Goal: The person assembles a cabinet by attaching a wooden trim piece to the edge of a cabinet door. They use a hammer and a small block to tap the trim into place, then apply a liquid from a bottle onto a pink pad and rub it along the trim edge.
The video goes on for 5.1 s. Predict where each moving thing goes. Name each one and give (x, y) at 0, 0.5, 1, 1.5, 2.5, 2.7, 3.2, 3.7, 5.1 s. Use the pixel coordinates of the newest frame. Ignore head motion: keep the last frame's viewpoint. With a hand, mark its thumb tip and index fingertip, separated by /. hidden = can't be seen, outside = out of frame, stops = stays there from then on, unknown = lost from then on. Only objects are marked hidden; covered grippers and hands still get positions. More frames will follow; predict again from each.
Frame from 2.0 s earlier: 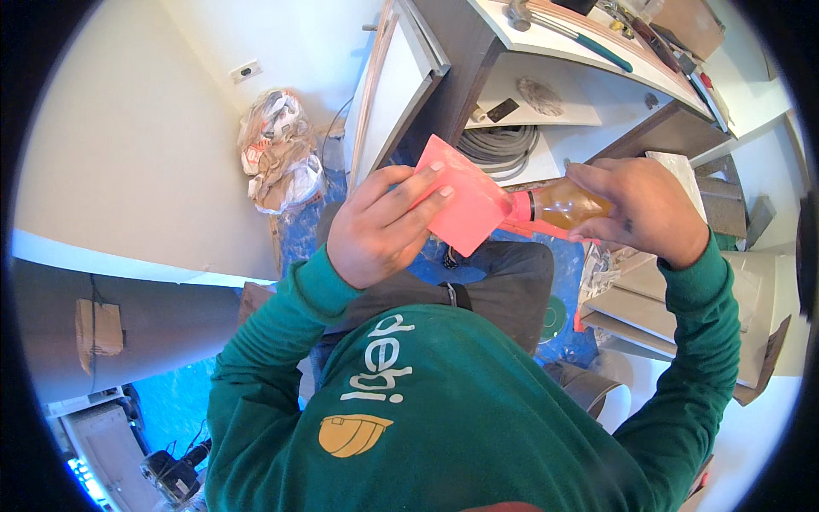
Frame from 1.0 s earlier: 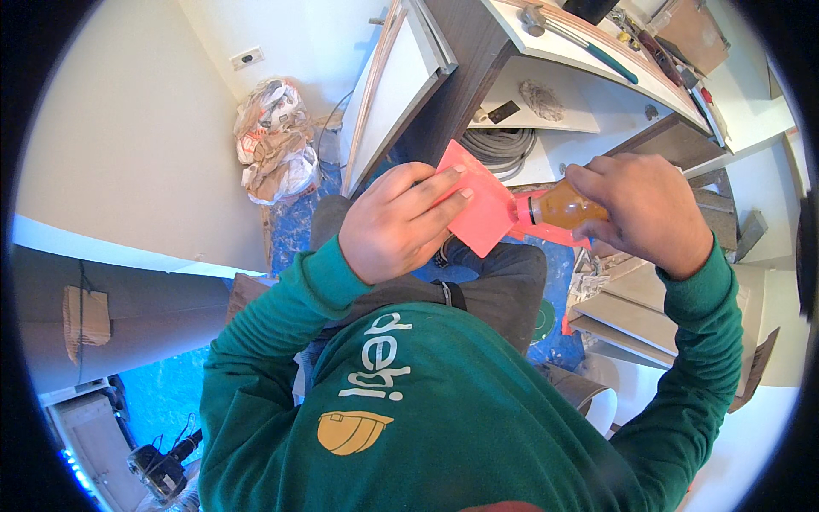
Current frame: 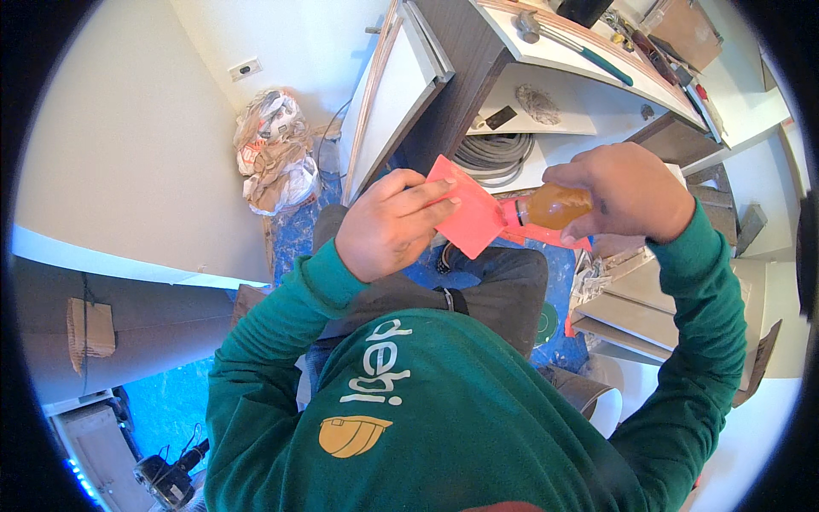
pink plastic spreader pad: (463, 207) (471, 206) (475, 209) (483, 214) (484, 207) (472, 201) (403, 206) (395, 198) (400, 186)
bottle of amber glue with red cap: (561, 206) (582, 191) (591, 196) (590, 192) (578, 190) (585, 175) (561, 182) (534, 120) hidden
left hand: (424, 226)/(456, 202) (421, 223)/(451, 196) (427, 222)/(456, 195) (426, 226)/(462, 201) (428, 219)/(459, 194) (415, 210)/(447, 187) (368, 224)/(385, 198) (368, 216)/(380, 190) (374, 209)/(382, 179)
right hand: (578, 234)/(560, 183) (600, 237)/(569, 167) (610, 234)/(583, 169) (615, 209)/(577, 160) (600, 185)/(568, 164) (602, 195)/(574, 151) (563, 180)/(569, 158) (538, 116)/(545, 108) (521, 102)/(518, 103)

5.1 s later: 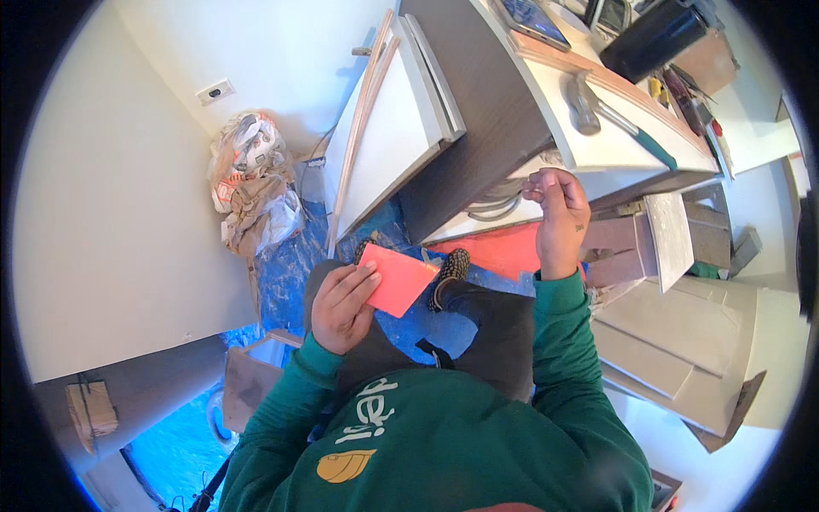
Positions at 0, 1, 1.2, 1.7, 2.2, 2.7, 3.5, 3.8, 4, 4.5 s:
pink plastic spreader pad: (397, 279) (414, 276) (448, 235) (488, 145) (473, 154) (483, 165) (502, 143) (504, 136) (512, 145) (518, 151)
left hand: (367, 302)/(376, 275) (373, 295)/(389, 272) (395, 249)/(423, 222) (458, 153)/(463, 141) (446, 162)/(451, 133) (460, 169)/(467, 150) (478, 153)/(473, 136) (475, 145)/(473, 133) (490, 154)/(489, 139) (503, 159)/(502, 144)
right hand: (546, 172)/(541, 170) (561, 161)/(557, 166) (560, 165)/(557, 169) (553, 170)/(548, 175) (549, 174)/(543, 160) (542, 165)/(543, 141) (564, 157)/(543, 146) (560, 166)/(544, 151) stops

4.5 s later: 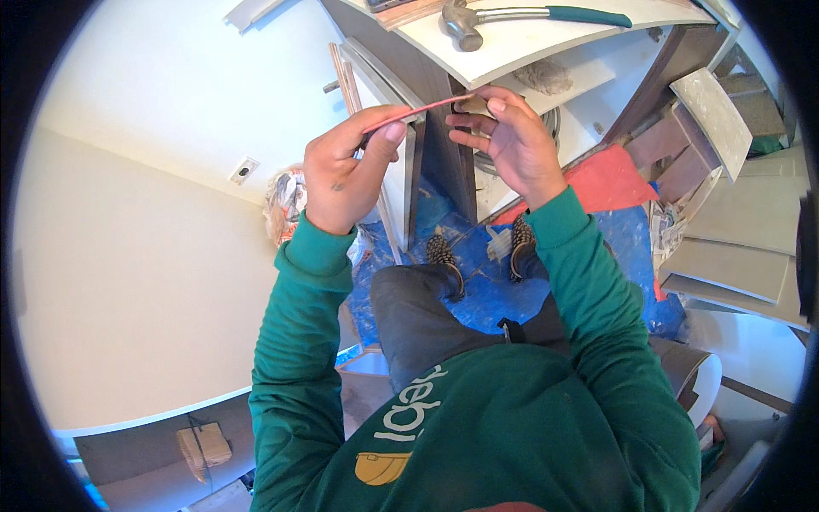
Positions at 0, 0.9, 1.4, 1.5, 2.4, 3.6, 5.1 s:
pink plastic spreader pad: (420, 110) (442, 120) (420, 126) (414, 122) (440, 114) (406, 124) (369, 158)
dark wood-grain edge trim strip: (471, 105) (491, 116) (477, 104) (474, 106) hidden (468, 104) hidden
left hand: (405, 126)/(407, 113) (417, 140)/(420, 114) (385, 144)/(393, 117) (381, 140)/(388, 113) (403, 125)/(419, 98) (370, 137)/(386, 108) (365, 152)/(342, 120)

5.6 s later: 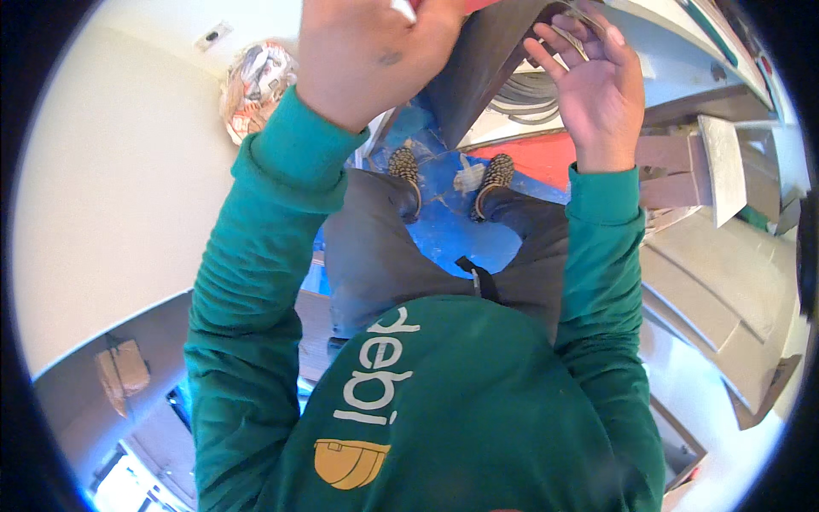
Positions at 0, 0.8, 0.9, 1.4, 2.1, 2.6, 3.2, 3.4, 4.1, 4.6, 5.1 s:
pink plastic spreader pad: (467, 5) outside outside (433, 11) (416, 37) (394, 108) (499, 152) (494, 159) (546, 149) (584, 80) hidden
dark wood-grain edge trim strip: (580, 18) (578, 9) (578, 7) outside (558, 16) (558, 16) (558, 16) (558, 16) (558, 16) (558, 16) hidden
left hand: outside outside outside (417, 19)/outside (402, 58)/(392, 8) (351, 143)/(333, 138) (436, 187)/(458, 201) (450, 194)/(473, 200) (466, 206)/(474, 192) (371, 187)/(360, 179) (368, 185)/(356, 174)
right hand: (621, 37)/(583, 9) (626, 22)/(596, 18) (625, 20)/(597, 16) (621, 11)/(602, 7) (602, 31)/(596, 20) (573, 161)/(570, 152) (550, 238)/(558, 226) (551, 236)/(552, 226) (558, 175)/(550, 172) (596, 70)/(591, 66) (602, 65)/(590, 60)

